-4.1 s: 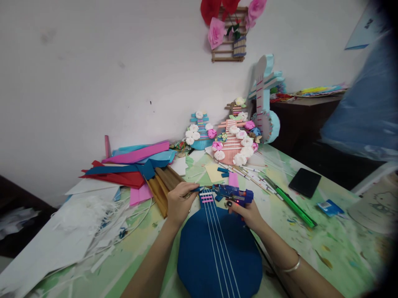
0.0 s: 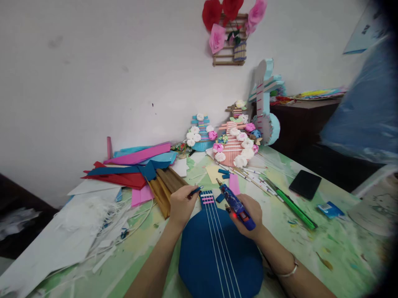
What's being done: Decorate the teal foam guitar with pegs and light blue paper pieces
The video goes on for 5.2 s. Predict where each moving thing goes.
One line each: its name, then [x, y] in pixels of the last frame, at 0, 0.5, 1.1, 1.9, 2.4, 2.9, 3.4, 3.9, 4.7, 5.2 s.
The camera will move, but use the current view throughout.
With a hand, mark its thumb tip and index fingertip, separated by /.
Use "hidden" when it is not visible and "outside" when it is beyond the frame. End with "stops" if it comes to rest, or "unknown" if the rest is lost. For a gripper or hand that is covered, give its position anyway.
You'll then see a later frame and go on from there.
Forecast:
teal foam guitar: [220, 248] [220, 248] [220, 248] [224, 241] [227, 238] [225, 241] [225, 241] [225, 242] [221, 248] [221, 247]
blue hot glue gun: [236, 205] [263, 204] [271, 228] [276, 230] stops
small teal foam peg: [195, 191] [174, 176] [173, 178] [97, 191] [165, 185] [185, 190] [186, 189] stops
left hand: [198, 191]/[200, 188] [172, 179]/[174, 169] [172, 181]/[171, 176] [90, 191]/[115, 183] [161, 189]/[159, 182] [186, 192]/[185, 186] [186, 192]/[185, 186] [188, 194]/[186, 187] [187, 195]/[185, 188] [186, 193]/[187, 183]
right hand: [230, 211]/[231, 207] [268, 213]/[271, 209] [276, 239]/[275, 226] [251, 256]/[256, 243] [254, 255]/[260, 242] [252, 257]/[259, 242] [254, 257]/[262, 242] [254, 259]/[261, 242] [254, 261]/[260, 247] [255, 261]/[265, 236]

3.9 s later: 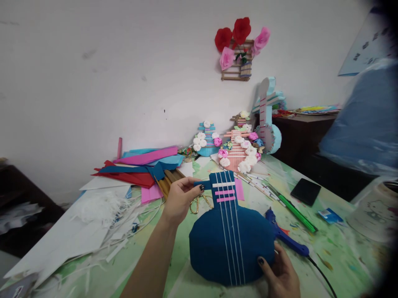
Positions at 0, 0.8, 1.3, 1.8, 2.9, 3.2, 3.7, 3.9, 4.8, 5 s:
teal foam guitar: [231, 240] [230, 240] [230, 240] [228, 241] [216, 233] [203, 217] stops
small teal foam peg: [205, 185] [203, 186] [204, 185] [204, 186] [193, 184] [180, 177] [178, 181] stops
left hand: [205, 188]/[202, 182] [203, 189]/[201, 183] [203, 187]/[203, 179] [201, 187]/[202, 180] [194, 186]/[194, 180] [178, 179]/[179, 173] [175, 181]/[178, 178] stops
right hand: [259, 255]/[265, 241] [260, 257]/[264, 245] [260, 257]/[269, 236] [256, 262]/[272, 235] [228, 195]/[225, 175] [211, 182]/[205, 169] [211, 183]/[201, 175] [211, 184]/[200, 175] stops

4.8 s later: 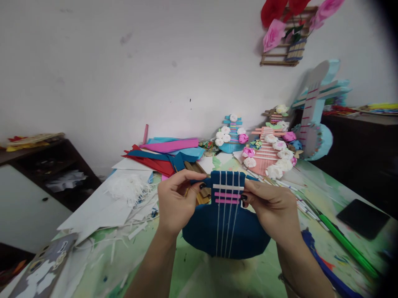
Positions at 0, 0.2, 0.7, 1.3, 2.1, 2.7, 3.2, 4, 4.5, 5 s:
teal foam guitar: [226, 225] [226, 226] [226, 225] [226, 226] [226, 226] [226, 226] [225, 224] [229, 223] [229, 222] [195, 221]
small teal foam peg: [205, 182] [204, 182] [204, 182] [204, 182] [204, 183] [205, 183] [201, 182] [205, 175] [205, 169] [186, 173]
left hand: [201, 183]/[205, 179] [200, 181]/[205, 178] [199, 184]/[205, 179] [199, 185]/[205, 180] [198, 184]/[205, 180] [198, 185]/[205, 180] [204, 185]/[206, 172] [195, 185]/[193, 174] [206, 207]/[210, 194] [190, 199]/[188, 197]
right hand: [244, 191]/[230, 179] [244, 192]/[230, 179] [244, 192]/[231, 180] [244, 192]/[231, 182] [244, 192]/[229, 182] [244, 192]/[229, 182] [242, 191]/[235, 176] [245, 189]/[237, 175] [239, 182]/[233, 170] unknown

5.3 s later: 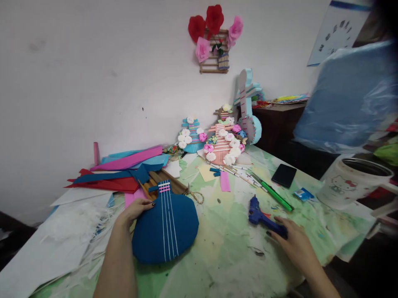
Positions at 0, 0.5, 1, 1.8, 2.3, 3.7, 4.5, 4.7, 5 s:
teal foam guitar: [166, 225] [180, 240] [189, 242] [166, 253] stops
blue hot glue gun: [262, 219] [262, 219] [289, 215] [305, 234] [300, 237] [281, 238] [277, 234] [279, 238] [286, 236]
small teal foam peg: [153, 189] [157, 191] [152, 199] [155, 201] stops
small teal foam peg: hidden hidden [190, 214] hidden hidden [218, 204] [215, 202] [214, 202] [213, 199]
left hand: [159, 207]/[158, 207] [161, 213]/[161, 214] [159, 221]/[161, 219] [208, 218]/[204, 215] unknown
right hand: [271, 226]/[272, 217] [274, 229]/[270, 223] [292, 233]/[288, 226] [294, 244]/[283, 239] [297, 251]/[279, 241] [266, 251]/[257, 252] [262, 247]/[258, 251] [264, 249]/[257, 244] [276, 246]/[277, 224]

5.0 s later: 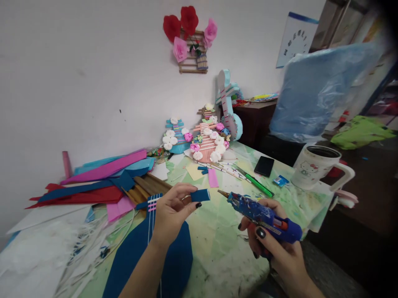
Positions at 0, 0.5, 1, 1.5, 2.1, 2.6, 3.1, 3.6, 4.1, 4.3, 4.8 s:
blue hot glue gun: [264, 217] [236, 212] [235, 220] [229, 225] [239, 234] [245, 233] [243, 232] [244, 213] [252, 213] [248, 222] [245, 229]
small teal foam peg: [200, 195] [203, 209] [255, 257] [248, 250] [234, 262] [236, 261] [237, 259] [200, 213] [196, 206] stops
left hand: [198, 202]/[195, 191] [198, 214]/[206, 200] [237, 262]/[252, 244] [233, 257]/[242, 243] [232, 272]/[242, 258] [236, 272]/[245, 257] [236, 269]/[242, 256] [184, 216]/[193, 210] [191, 206]/[192, 208] [191, 208]/[192, 209] [191, 211]/[191, 213]
right hand: [257, 227]/[257, 209] [234, 223]/[238, 210] [236, 237]/[235, 216] [239, 238]/[231, 222] [241, 247]/[236, 230] [243, 246]/[240, 228] [240, 244]/[237, 227] [247, 223]/[249, 209] [246, 223]/[246, 208] [236, 232]/[236, 227] [232, 241]/[233, 234]

